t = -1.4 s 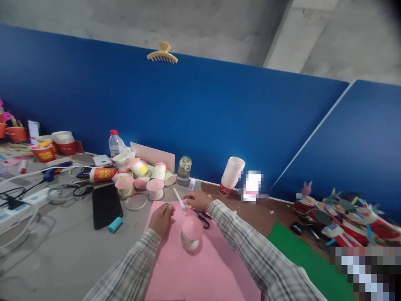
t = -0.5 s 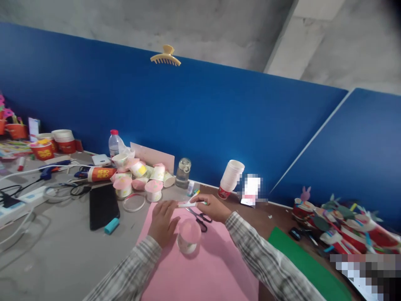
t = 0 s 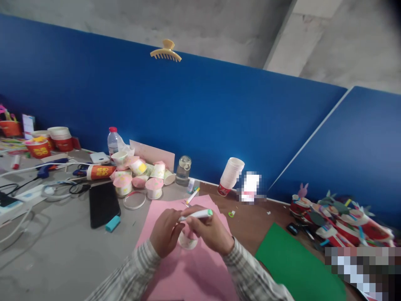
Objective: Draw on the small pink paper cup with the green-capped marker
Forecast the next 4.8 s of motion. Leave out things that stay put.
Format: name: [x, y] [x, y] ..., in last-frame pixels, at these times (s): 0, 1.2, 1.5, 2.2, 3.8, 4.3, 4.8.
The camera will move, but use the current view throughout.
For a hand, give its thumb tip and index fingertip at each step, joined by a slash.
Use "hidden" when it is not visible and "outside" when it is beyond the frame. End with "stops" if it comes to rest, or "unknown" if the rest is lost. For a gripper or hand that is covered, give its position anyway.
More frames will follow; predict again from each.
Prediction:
white marker with green end: [197, 215] [254, 234] [268, 239] [213, 232] [210, 252] [210, 244] [208, 249]
small paper cup with pink top: [188, 238] [188, 238] [188, 238] [190, 231] hidden [187, 226] [186, 226]

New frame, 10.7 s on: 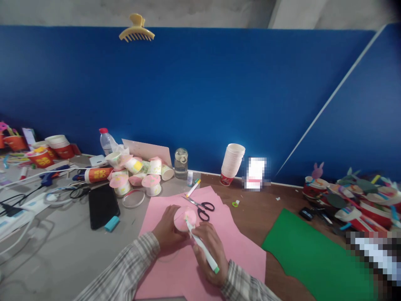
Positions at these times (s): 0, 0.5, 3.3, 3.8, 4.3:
white marker with green end: [202, 247] [203, 245] hidden [223, 221] [207, 238]

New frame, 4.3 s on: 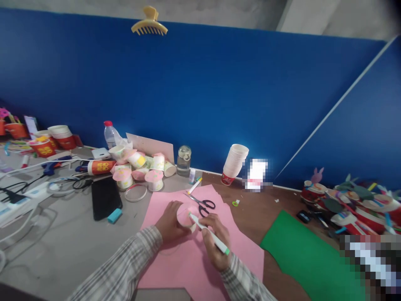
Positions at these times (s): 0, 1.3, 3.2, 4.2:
white marker with green end: [209, 233] [206, 235] [229, 245] [208, 234]
right hand: [205, 228]/[199, 224] [199, 228]/[195, 226] [223, 242]/[217, 229] [201, 231]/[197, 223]

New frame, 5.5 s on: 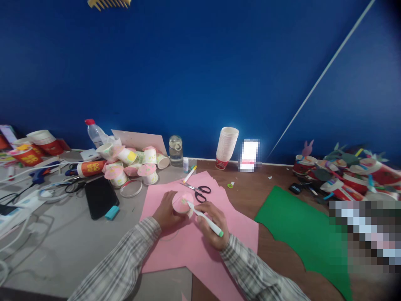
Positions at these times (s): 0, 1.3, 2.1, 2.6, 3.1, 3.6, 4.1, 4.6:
white marker with green end: [205, 218] [210, 222] [208, 221] [206, 227] [207, 226] [207, 224] [207, 224] [206, 227]
right hand: [200, 216]/[195, 210] [204, 216]/[199, 214] [201, 216]/[197, 213] [197, 222]/[194, 219] [199, 221]/[195, 218] [200, 219]/[196, 216] [200, 219]/[196, 216] [198, 222]/[194, 219]

